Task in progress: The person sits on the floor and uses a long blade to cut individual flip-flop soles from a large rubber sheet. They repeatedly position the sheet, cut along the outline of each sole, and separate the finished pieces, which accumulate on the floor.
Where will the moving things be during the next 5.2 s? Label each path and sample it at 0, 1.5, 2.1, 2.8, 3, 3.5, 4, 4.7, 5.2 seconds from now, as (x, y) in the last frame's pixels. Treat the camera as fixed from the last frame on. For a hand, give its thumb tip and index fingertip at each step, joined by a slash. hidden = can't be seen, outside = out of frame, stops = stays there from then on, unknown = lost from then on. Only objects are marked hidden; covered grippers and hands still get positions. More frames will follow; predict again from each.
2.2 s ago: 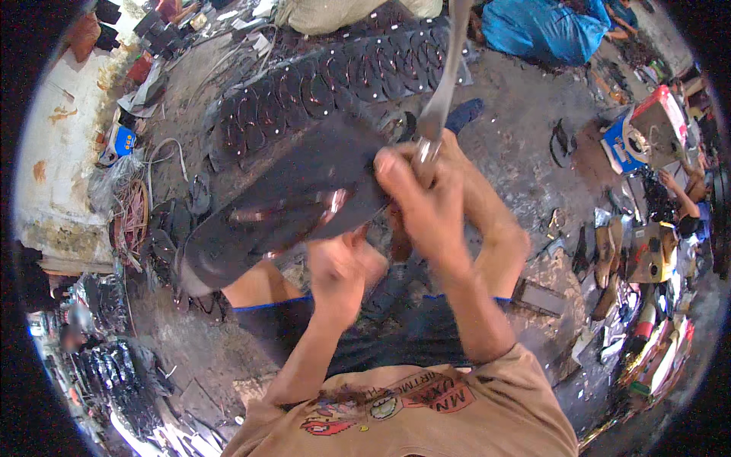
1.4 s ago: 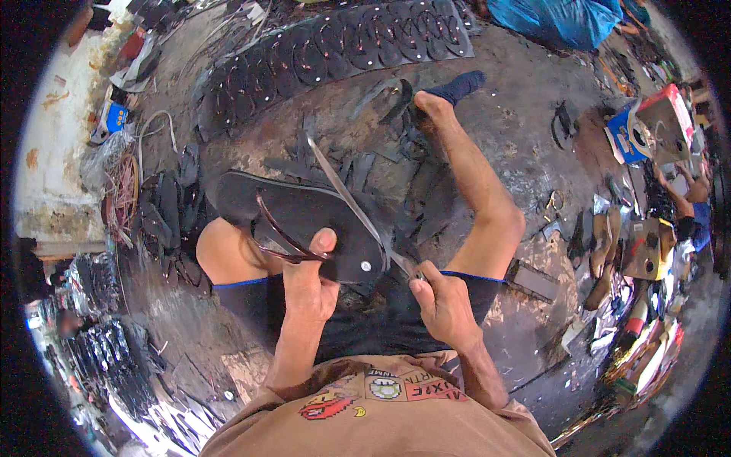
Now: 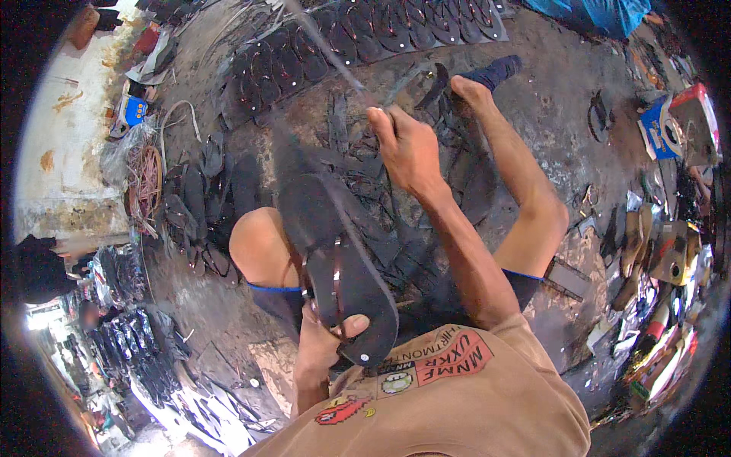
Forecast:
long-bladed knife: (343, 71) (378, 278) (334, 248) (389, 100) (385, 193) (371, 206) (500, 161) (525, 169) (569, 161)
black flip-flop: (336, 265) (330, 327) (329, 331) (291, 183) (284, 187) (324, 232) (146, 210) hidden hidden
long rubber sheet of flip-flops: (360, 34) (360, 34) (360, 34) (360, 34) (360, 34) (360, 34) (360, 34) (360, 34) (346, 45)
left hand: (364, 317)/(351, 298) (300, 258)/(322, 250) (319, 270)/(323, 251) (338, 163)/(336, 148) (301, 166)/(311, 155) (356, 250)/(348, 229) (163, 205)/(180, 192) (231, 157)/(222, 155) (230, 92)/(230, 90)
right hand: (370, 115)/(378, 133) (420, 340)/(425, 329) (401, 285)/(409, 272) (407, 181)/(406, 182) (417, 270)/(425, 263) (445, 265)/(450, 266) (507, 186)/(491, 206) (528, 184)/(510, 200) (550, 183)/(545, 185)

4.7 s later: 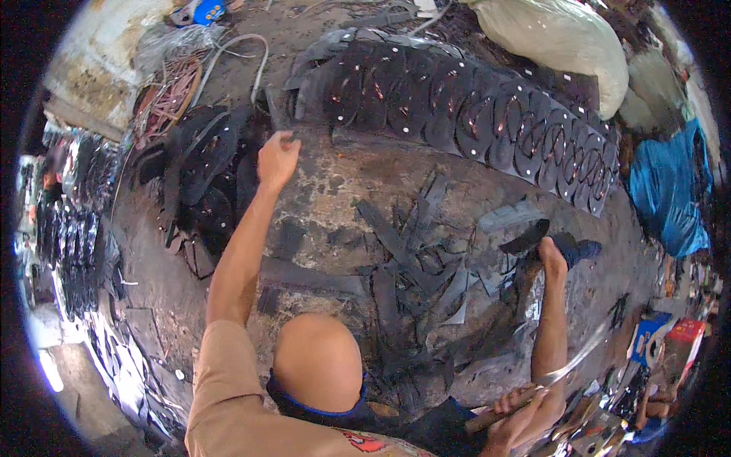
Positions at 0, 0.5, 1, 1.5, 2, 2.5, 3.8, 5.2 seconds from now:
long-bladed knife: (556, 374) (586, 384) (556, 224) (538, 228) (641, 271) outside (505, 419) (471, 452)
long rubber sheet of flip-flops: (463, 109) (496, 123) (467, 119) (425, 149) (560, 221) (586, 352) (596, 389) (598, 418)
left hand: (296, 146)/(287, 133) (350, 79)/(350, 74) (262, 46)/(257, 40) (193, 126)/(179, 122) (182, 104)/(156, 76) (572, 296)/(593, 245) (561, 318)/(605, 294) (404, 355)/(423, 340)
right hand: (550, 387)/(528, 387) (563, 392)/(558, 389) (544, 216)/(527, 218) (507, 214)/(505, 225) (637, 250)/(630, 263) outside (481, 441)/(476, 437) outside

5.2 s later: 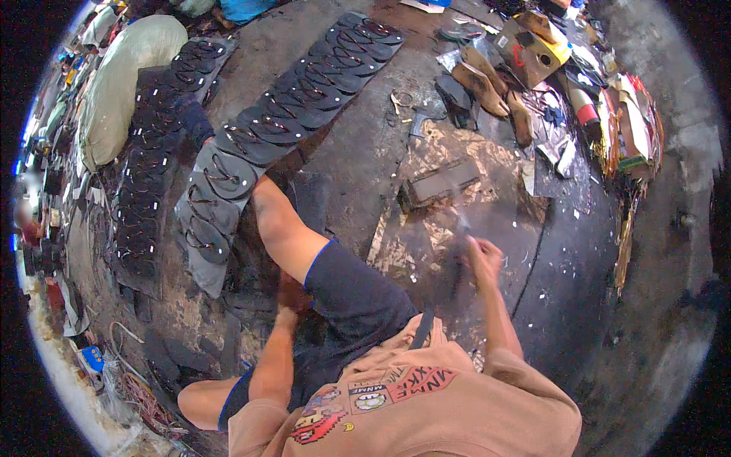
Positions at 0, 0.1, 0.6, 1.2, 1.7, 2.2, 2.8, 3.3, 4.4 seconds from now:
long-bladed knife: (463, 228) (482, 217) (450, 179) (420, 188) (463, 218) (427, 213) (465, 186) (259, 289) (166, 281)
long rubber sheet of flip-flops: (286, 114) (286, 114) (286, 114) (286, 114) (286, 114) (267, 127) (230, 158) (214, 201) (227, 177)
left hand: (315, 291)/(305, 271) (290, 280)/(281, 261) (309, 294)/(300, 287) (293, 318)/(291, 299) (268, 302)/(264, 275) (210, 225)/(201, 235) (202, 199)/(208, 195) (215, 298)/(229, 301) (212, 329)/(221, 318)
right hand: (470, 238)/(468, 243) (486, 241)/(484, 244) (462, 213)/(462, 215) (434, 211)/(438, 212) (465, 230)/(467, 229) (443, 257)/(439, 236) (450, 191)/(456, 172) (292, 322)/(310, 321) (187, 292)/(214, 304)

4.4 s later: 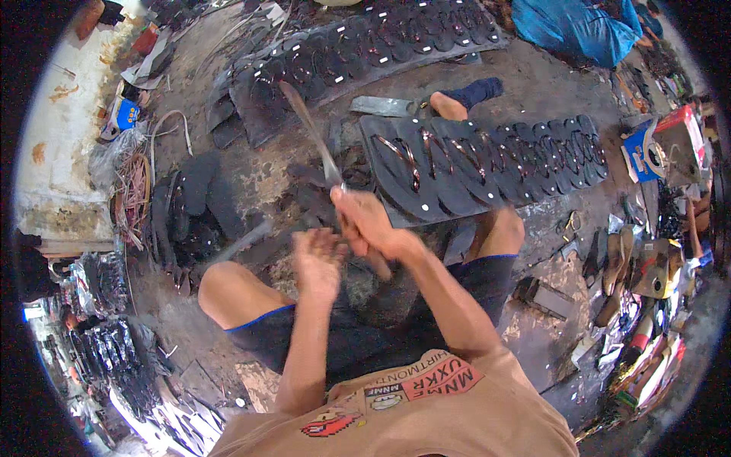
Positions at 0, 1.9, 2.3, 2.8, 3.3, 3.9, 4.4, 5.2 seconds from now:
long-bladed knife: (326, 160) hidden hidden (401, 121) (365, 311) (324, 257) (446, 169) (333, 261)
long rubber sheet of flip-flops: (485, 163) (475, 174) (470, 172) (488, 167) stops
black flip-flop: hidden (361, 204) (352, 208) (361, 280) (320, 360) (316, 336) (248, 231) (309, 272)
left hand: (302, 231)/(316, 230) (373, 223)/(374, 239) (358, 236)/(360, 254) (329, 347)/(324, 277) (286, 294)/(314, 289) (320, 283)/(326, 275) (257, 242)/(267, 222) (351, 309)/(330, 269)
right hand: (338, 191)/(349, 225) (385, 249)/(381, 231) (343, 195)/(348, 189) (350, 191)/(351, 184) (420, 361)/(423, 357) (355, 258)/(354, 244) (448, 244)/(432, 238) (407, 308)/(410, 297)

